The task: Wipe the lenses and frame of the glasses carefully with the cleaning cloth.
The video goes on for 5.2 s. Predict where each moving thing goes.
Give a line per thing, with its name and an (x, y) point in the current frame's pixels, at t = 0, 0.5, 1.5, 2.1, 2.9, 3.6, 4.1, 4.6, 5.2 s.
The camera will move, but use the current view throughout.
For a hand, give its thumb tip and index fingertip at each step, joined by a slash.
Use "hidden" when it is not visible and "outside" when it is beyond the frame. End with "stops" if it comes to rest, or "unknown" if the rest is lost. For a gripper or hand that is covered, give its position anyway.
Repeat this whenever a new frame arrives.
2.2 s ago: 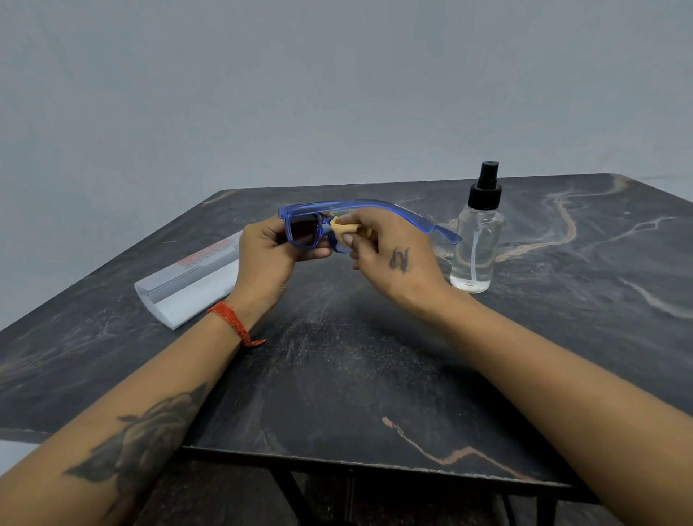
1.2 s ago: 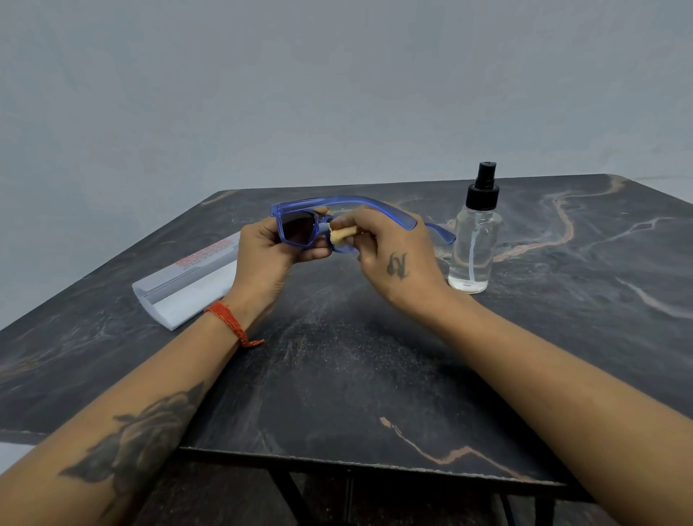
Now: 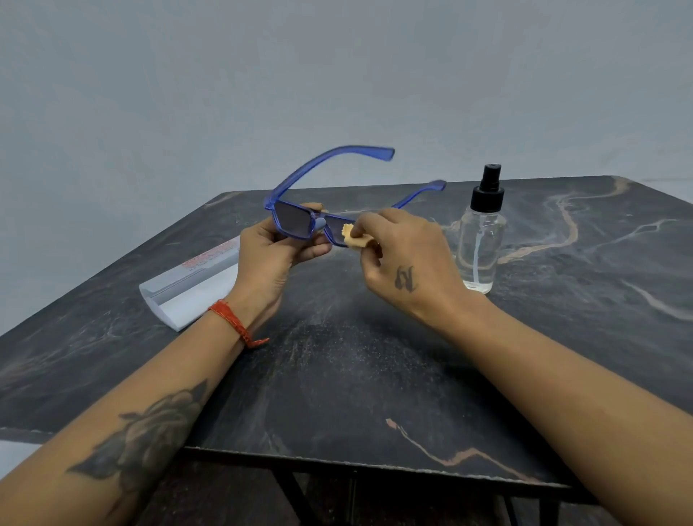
yellow cleaning cloth: (356, 236) (359, 218) (350, 234) (355, 238) (359, 236) (354, 238) (341, 229) (359, 223) (352, 242)
left hand: (319, 227)/(321, 210) (322, 226)/(321, 222) (326, 226)/(326, 235) (323, 223)/(323, 232) (322, 223)/(320, 233) stops
right hand: (367, 244)/(359, 236) (361, 220)/(352, 211) (362, 243)/(352, 230) (370, 246)/(356, 239) (378, 242)/(361, 234) (364, 246)/(357, 240) (357, 240)/(340, 224) (375, 227)/(360, 217) (371, 243)/(355, 241)

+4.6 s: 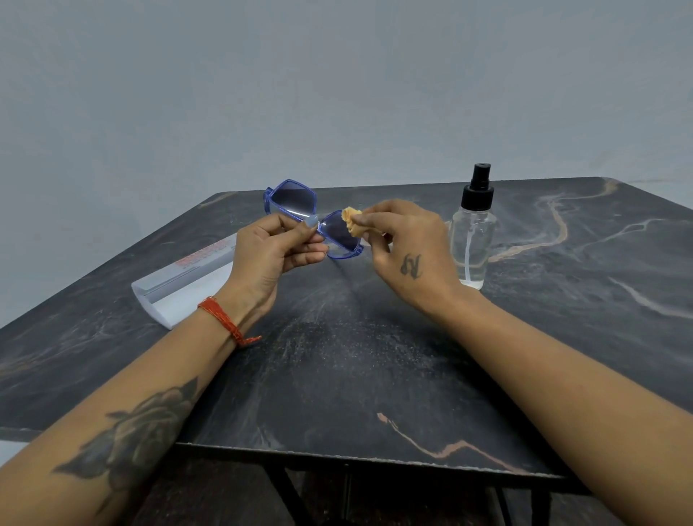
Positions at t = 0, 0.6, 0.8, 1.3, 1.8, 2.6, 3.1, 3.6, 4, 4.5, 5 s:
yellow cleaning cloth: (353, 221) (346, 240) (352, 224) (332, 238) (331, 227) (336, 235) (345, 215) (341, 215) (330, 220) (344, 239) (347, 231)
right hand: (369, 225)/(354, 215) (364, 241)/(349, 239) (361, 223)/(350, 222) (356, 244)/(332, 238) (353, 236)/(334, 225) (349, 247)/(343, 243) (349, 214)/(346, 213) (350, 212)/(347, 213) (341, 227)/(336, 222) (362, 245)/(353, 246) (364, 243)/(353, 236)

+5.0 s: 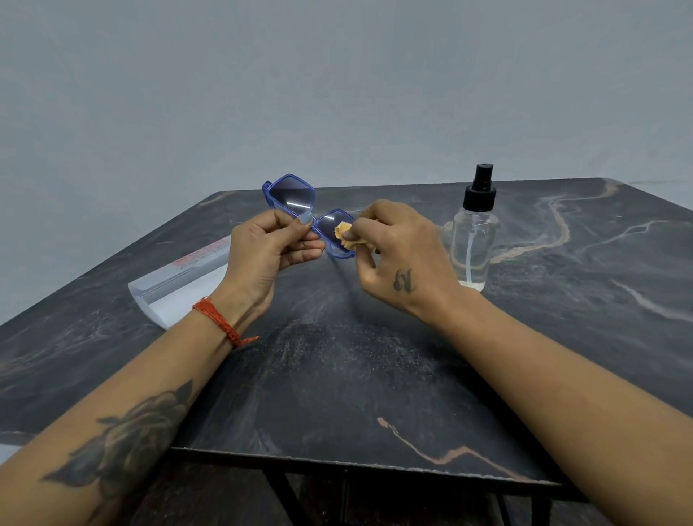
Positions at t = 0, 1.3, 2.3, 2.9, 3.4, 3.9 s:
yellow cleaning cloth: (346, 233) (351, 219) (340, 220) (352, 221) (343, 242) (352, 218)
right hand: (363, 245)/(353, 238) (360, 212)/(365, 192) (343, 220)/(343, 213) (361, 211)/(356, 207) (346, 229)/(338, 218) (353, 223)/(356, 195)

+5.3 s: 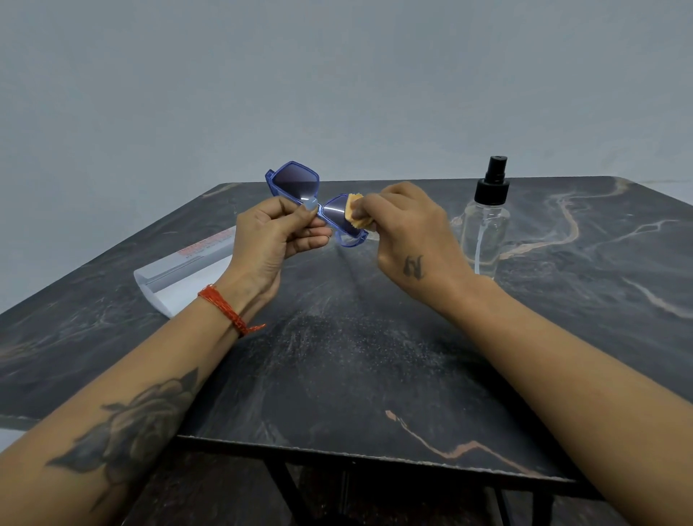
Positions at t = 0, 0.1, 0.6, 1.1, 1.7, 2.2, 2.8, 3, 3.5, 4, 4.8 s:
yellow cleaning cloth: (356, 212) (349, 208) (346, 231) (347, 209) (360, 225) (337, 226) (339, 229) (337, 222) (360, 222) (341, 238) (339, 233)
right hand: (383, 221)/(360, 218) (375, 219)/(355, 215) (380, 235)/(350, 239) (370, 221)/(347, 216) (393, 233)/(368, 232) (369, 241)/(332, 229) (367, 238)/(342, 233) (370, 235)/(341, 225) (383, 231)/(368, 235) (369, 244)/(348, 247) (370, 240)/(340, 241)

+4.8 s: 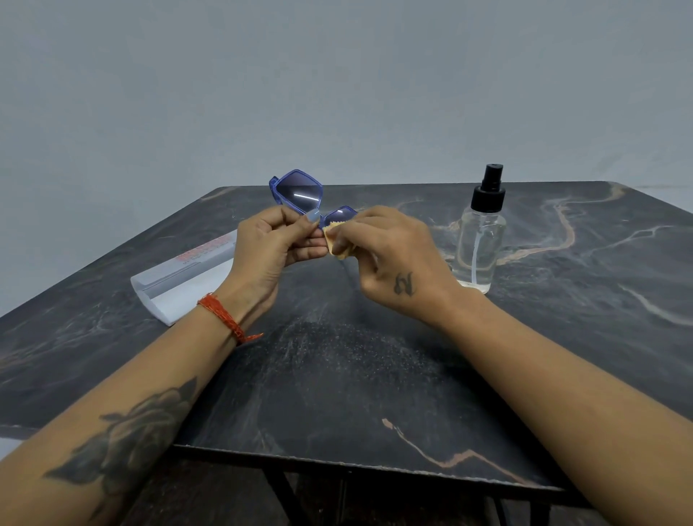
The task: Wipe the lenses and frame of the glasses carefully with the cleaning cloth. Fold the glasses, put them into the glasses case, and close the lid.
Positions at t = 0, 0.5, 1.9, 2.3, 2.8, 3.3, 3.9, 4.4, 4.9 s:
blue sunglasses: (319, 216) (314, 206) (328, 205) (333, 216) (326, 223) (337, 234) (339, 252) (349, 240) (358, 271)
yellow cleaning cloth: (337, 240) (360, 237) (354, 336) stops
left hand: (317, 215)/(314, 229) (312, 208)/(311, 218) (322, 211)/(323, 210) (293, 185)/(316, 203) (278, 190)/(287, 181) (308, 222)/(306, 201) (318, 239)/(323, 220) (331, 246)/(332, 238) (334, 287)/(334, 279)
right hand: (367, 247)/(337, 248) (366, 231)/(357, 222) (381, 206)/(367, 234) (385, 212)/(379, 223) (371, 209)/(370, 181) (389, 232)/(373, 221) (366, 247)/(366, 257) (371, 241)/(370, 235) (395, 289)/(395, 284)

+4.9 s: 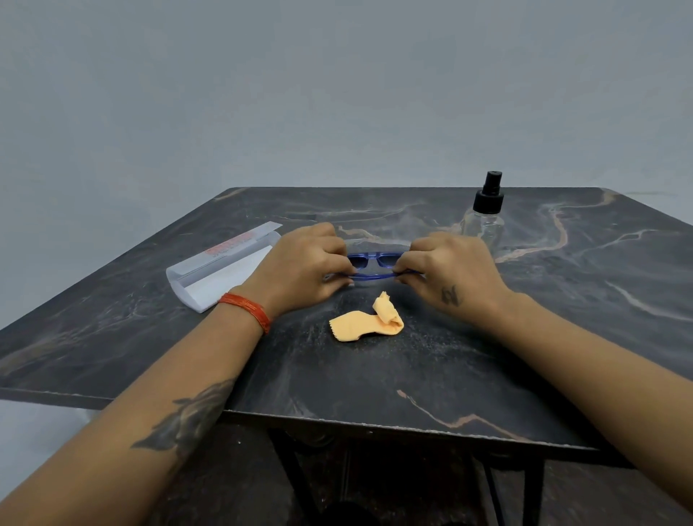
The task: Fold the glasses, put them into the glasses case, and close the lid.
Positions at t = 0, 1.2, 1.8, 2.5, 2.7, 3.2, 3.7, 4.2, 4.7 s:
blue sunglasses: (372, 265) (362, 276) stops
yellow cleaning cloth: (368, 322) (371, 325) (332, 314) (234, 258) (229, 255) (222, 255) (219, 269) stops
left hand: (350, 279)/(349, 272) (373, 326)/(361, 315) (319, 308)/(313, 307) (209, 269)/(210, 262) (206, 273)/(208, 268) (193, 273)/(206, 263) (194, 275)/(210, 266) (202, 272)/(210, 248) (210, 271)/(198, 230)
right hand: (404, 282)/(405, 277) (367, 307)/(381, 293) (358, 275)/(355, 280) (289, 236)/(266, 233) (280, 234)/(261, 234) (265, 235)/(260, 232) (263, 237)/(270, 231) (256, 250)/(258, 253) (260, 255)/(260, 251)

